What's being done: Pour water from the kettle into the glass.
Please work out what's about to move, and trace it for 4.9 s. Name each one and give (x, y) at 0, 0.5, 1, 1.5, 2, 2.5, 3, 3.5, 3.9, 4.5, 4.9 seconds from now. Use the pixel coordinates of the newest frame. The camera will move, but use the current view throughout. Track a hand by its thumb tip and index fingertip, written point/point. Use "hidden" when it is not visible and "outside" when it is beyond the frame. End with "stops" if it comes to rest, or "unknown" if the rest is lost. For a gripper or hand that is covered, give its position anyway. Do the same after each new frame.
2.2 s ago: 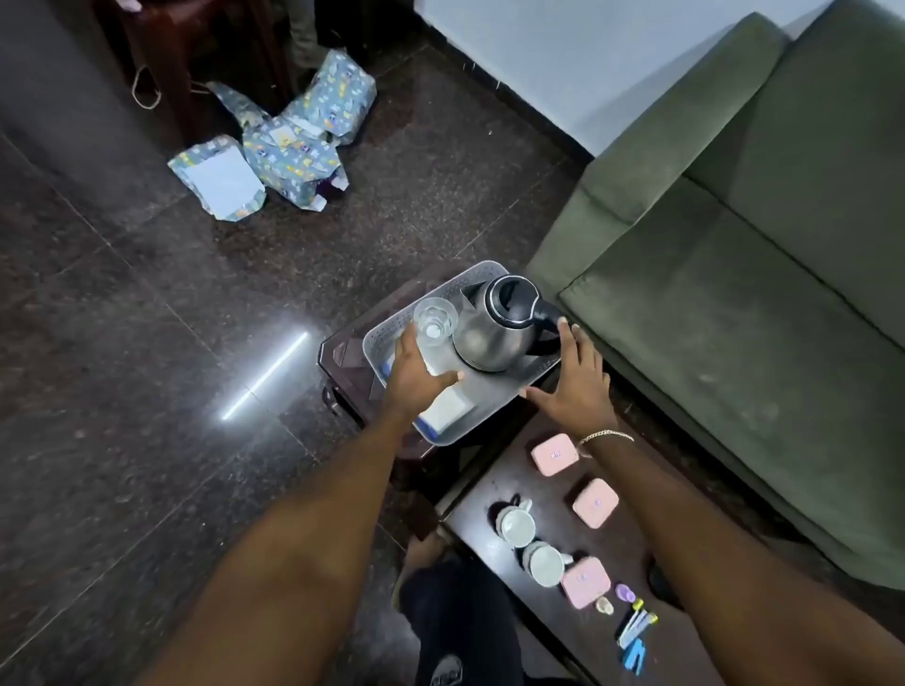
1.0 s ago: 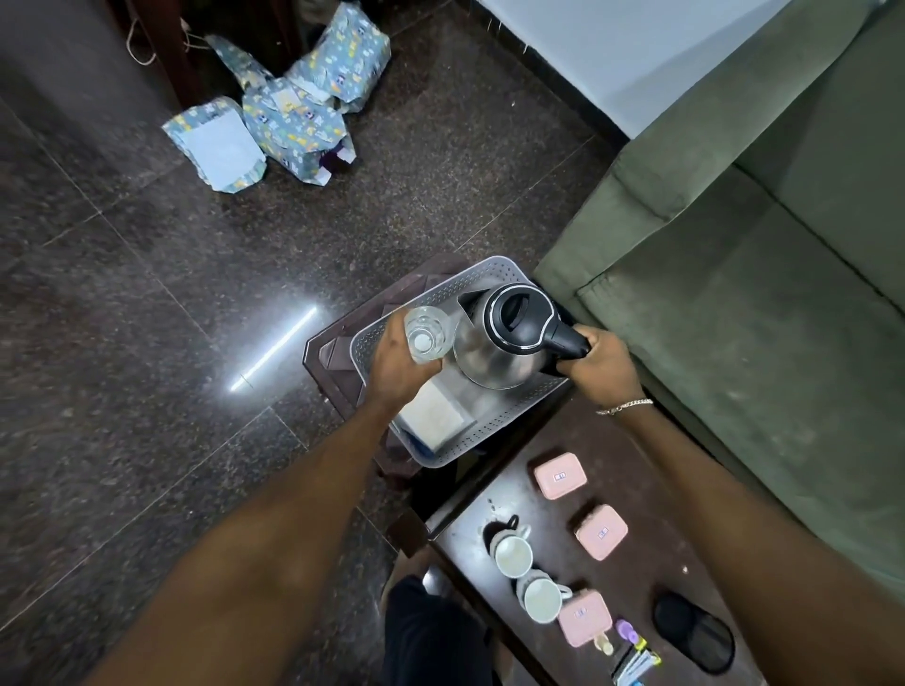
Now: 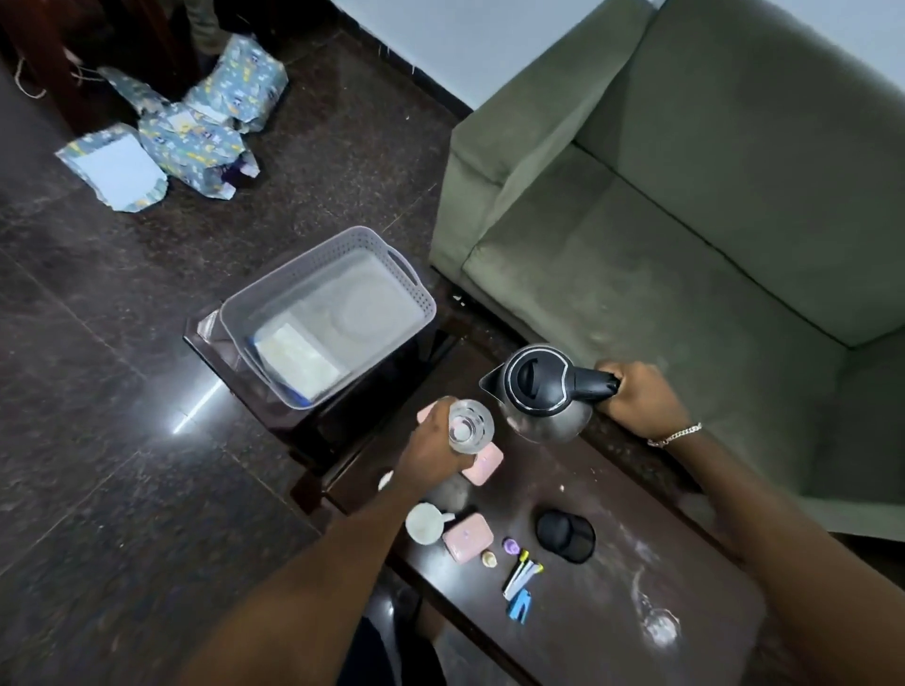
steel electric kettle: (544, 392) (609, 461) (615, 481) (614, 490) (616, 493) (615, 495) (621, 499) (616, 503) stops
clear drinking glass: (468, 426) (528, 485) (536, 485) (530, 489) stops
left hand: (475, 458)/(460, 407) (533, 511)/(520, 467) (541, 510)/(529, 472) (537, 512)/(521, 477) (533, 522)/(516, 471) (540, 523)/(520, 470) stops
right hand: (609, 402)/(610, 399) (664, 466)/(659, 461) (617, 500)/(649, 483) (610, 507)/(640, 491) (608, 508)/(634, 489) (604, 510)/(635, 492) (610, 512)/(641, 497) (604, 514)/(641, 503) (600, 514)/(636, 499) (614, 518)/(641, 500) (629, 520)/(654, 500)

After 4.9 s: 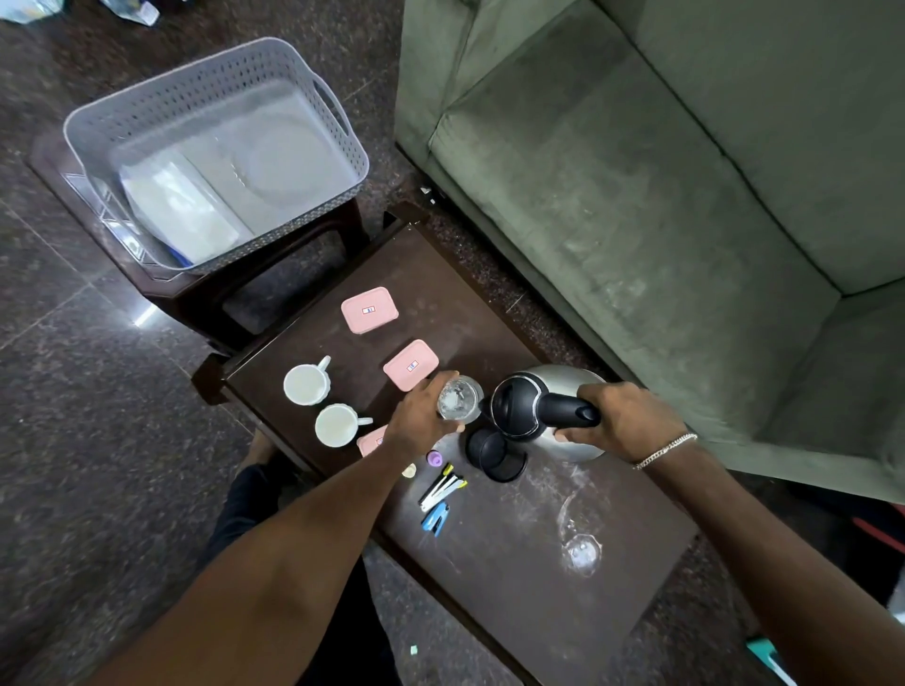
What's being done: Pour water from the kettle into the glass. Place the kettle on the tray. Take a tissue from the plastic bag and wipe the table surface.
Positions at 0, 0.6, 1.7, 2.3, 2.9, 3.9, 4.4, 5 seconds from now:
steel electric kettle: (544, 410) (541, 406) (489, 329) (358, 203) (264, 97) (272, 117) stops
clear zip bag with blue seal: (181, 208) (181, 208) (181, 208) (181, 208) (181, 208) (175, 207) (146, 155) (203, 186)
left hand: (462, 430)/(454, 376) (461, 432)/(458, 375) (454, 379)/(440, 288) (306, 257)/(305, 165) (221, 131)/(210, 31) (170, 204)/(145, 162) (169, 127)/(143, 151) (218, 158)/(212, 165)
right hand: (556, 437)/(590, 418) (579, 432)/(604, 419) (528, 369)/(563, 361) (398, 250)/(432, 242) (292, 130)/(327, 133) (185, 219)/(198, 203) (172, 191)/(178, 177) (268, 189)/(296, 165)

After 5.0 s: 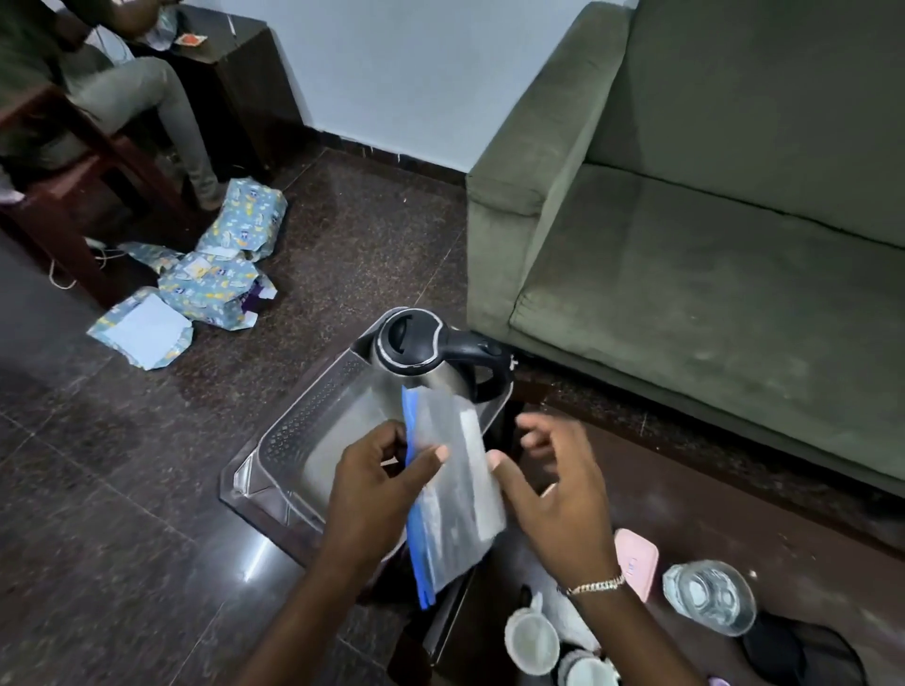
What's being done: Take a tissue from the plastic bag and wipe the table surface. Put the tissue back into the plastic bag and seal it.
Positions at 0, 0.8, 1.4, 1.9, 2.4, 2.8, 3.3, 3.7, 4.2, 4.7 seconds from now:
clear zip bag with blue seal: (450, 488) (745, 522) (887, 508) (872, 540) (782, 555) (767, 543) (836, 594) (883, 640) outside outside
white tissue: hidden hidden hidden hidden (735, 510) (897, 572) outside (817, 656) (828, 664) (839, 671)
left hand: (445, 449)/(436, 456) (638, 495)/(677, 468) (833, 562)/outside (784, 535)/(810, 488) (704, 510)/(719, 458) (694, 511)/(700, 463) (755, 548)/(762, 499) (805, 591)/(805, 549) outside/(882, 542) (876, 626)/(821, 480)
right hand: (494, 458)/(515, 424) (766, 515)/(771, 506) (827, 552)/(811, 555) (777, 532)/(765, 539) (830, 532)/(835, 450) outside outside outside outside outside

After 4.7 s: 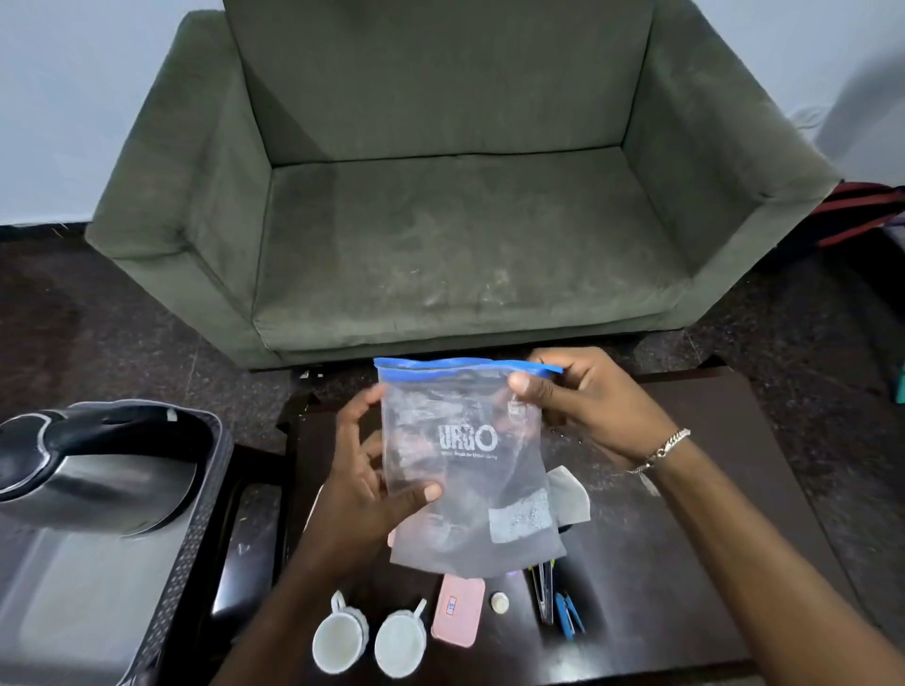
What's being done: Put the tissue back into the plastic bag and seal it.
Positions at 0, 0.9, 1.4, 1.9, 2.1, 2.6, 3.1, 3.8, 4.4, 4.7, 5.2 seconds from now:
clear zip bag with blue seal: (467, 467) (460, 441) (469, 472) (464, 454) (449, 454) (346, 481) (105, 581) (40, 623) (62, 621) (35, 642) (51, 635)
left hand: (441, 489)/(387, 397) (424, 466)/(415, 409) (400, 442)/(405, 441) (453, 471)/(450, 461) (423, 471)/(434, 443) (327, 495)/(355, 482) (74, 587)/(88, 553) (6, 641)/(44, 571) (17, 665)/(42, 598) (13, 648)/(75, 599) (34, 648)/(73, 574)
right hand: (511, 380)/(534, 405) (499, 455)/(504, 393) (519, 440)/(516, 445) (529, 400)/(534, 425) (494, 424)/(502, 376) (351, 543)/(348, 523) (156, 616)/(159, 603) (103, 619)/(82, 631) (101, 618)/(116, 600) (54, 627)/(52, 618) (93, 643)/(81, 645)

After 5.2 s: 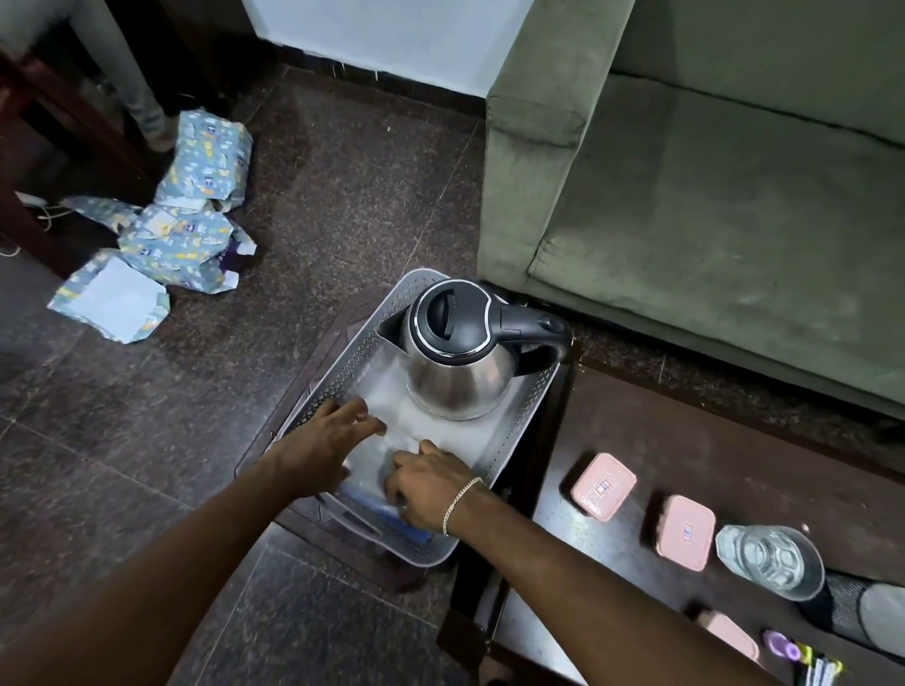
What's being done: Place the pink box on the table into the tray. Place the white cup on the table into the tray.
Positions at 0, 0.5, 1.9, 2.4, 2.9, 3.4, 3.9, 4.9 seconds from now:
pink lidded box: (602, 487) (602, 487) (615, 494) (522, 482) (355, 446) stops
pink lidded box: (684, 532) (684, 532) (671, 529) (608, 506) (434, 492) (419, 501) (435, 500) (435, 500)
left hand: (346, 476)/(384, 427) (350, 475)/(383, 424) (593, 498)/(628, 459) (488, 520)/(547, 436) (332, 488)/(380, 404) (327, 469)/(378, 406) (319, 474)/(397, 418) (603, 659)/(609, 590)
right hand: (407, 506)/(396, 501) (418, 508)/(410, 495) (677, 565)/(687, 489) (595, 547)/(620, 440) (421, 535)/(454, 443) (413, 545)/(443, 461) (452, 559)/(491, 466) outside/(662, 644)

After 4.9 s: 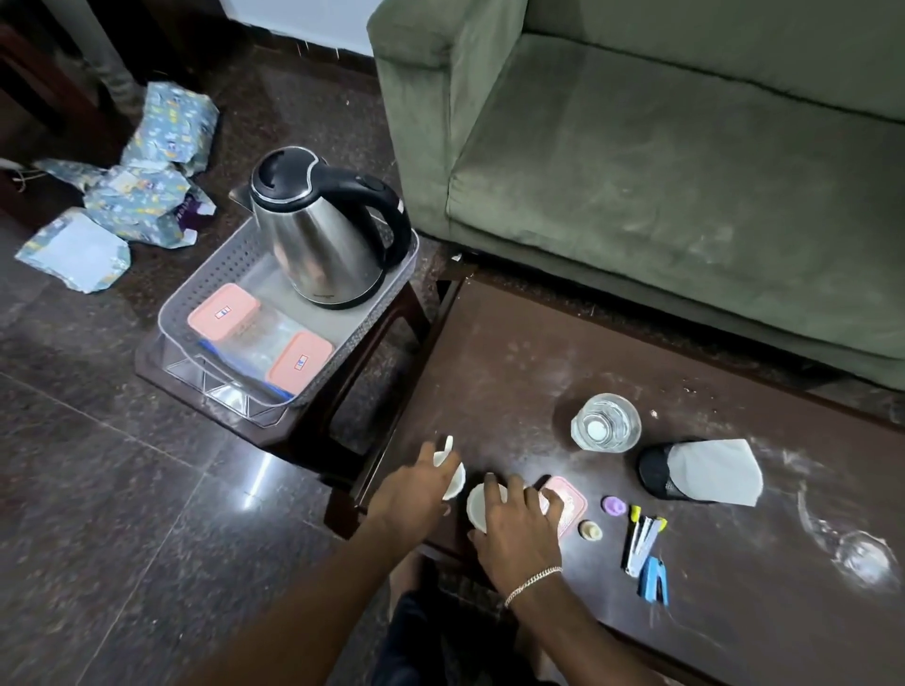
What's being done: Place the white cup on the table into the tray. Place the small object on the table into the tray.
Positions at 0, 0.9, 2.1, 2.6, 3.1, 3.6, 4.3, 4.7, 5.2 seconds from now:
pink lidded box: (564, 505) (564, 505) (564, 505) (564, 505) (564, 505) (563, 508) (540, 486) (344, 363) (233, 320)
white cup: (447, 474) (278, 340) (258, 267) stops
white cup: (485, 506) (364, 339) (327, 319) (324, 314) (332, 314) stops
small beige bottle: (590, 530) (590, 530) (590, 530) (590, 530) (590, 530) (591, 530) (572, 512) (426, 408) (301, 350)
left hand: (442, 505)/(455, 449) (285, 369)/(280, 304) (256, 287)/(263, 238) (252, 288)/(251, 228) (393, 371)/(383, 342) (575, 543)/(546, 466) (546, 513)/(524, 458) (354, 401)/(326, 343) (243, 355)/(229, 305)
right hand: (474, 551)/(496, 492) (360, 374)/(361, 298) (343, 333)/(327, 299) (345, 341)/(328, 288) (478, 431)/(479, 385) (605, 544)/(597, 515) (579, 524)/(576, 512) (427, 421)/(424, 405) (292, 349)/(299, 339)

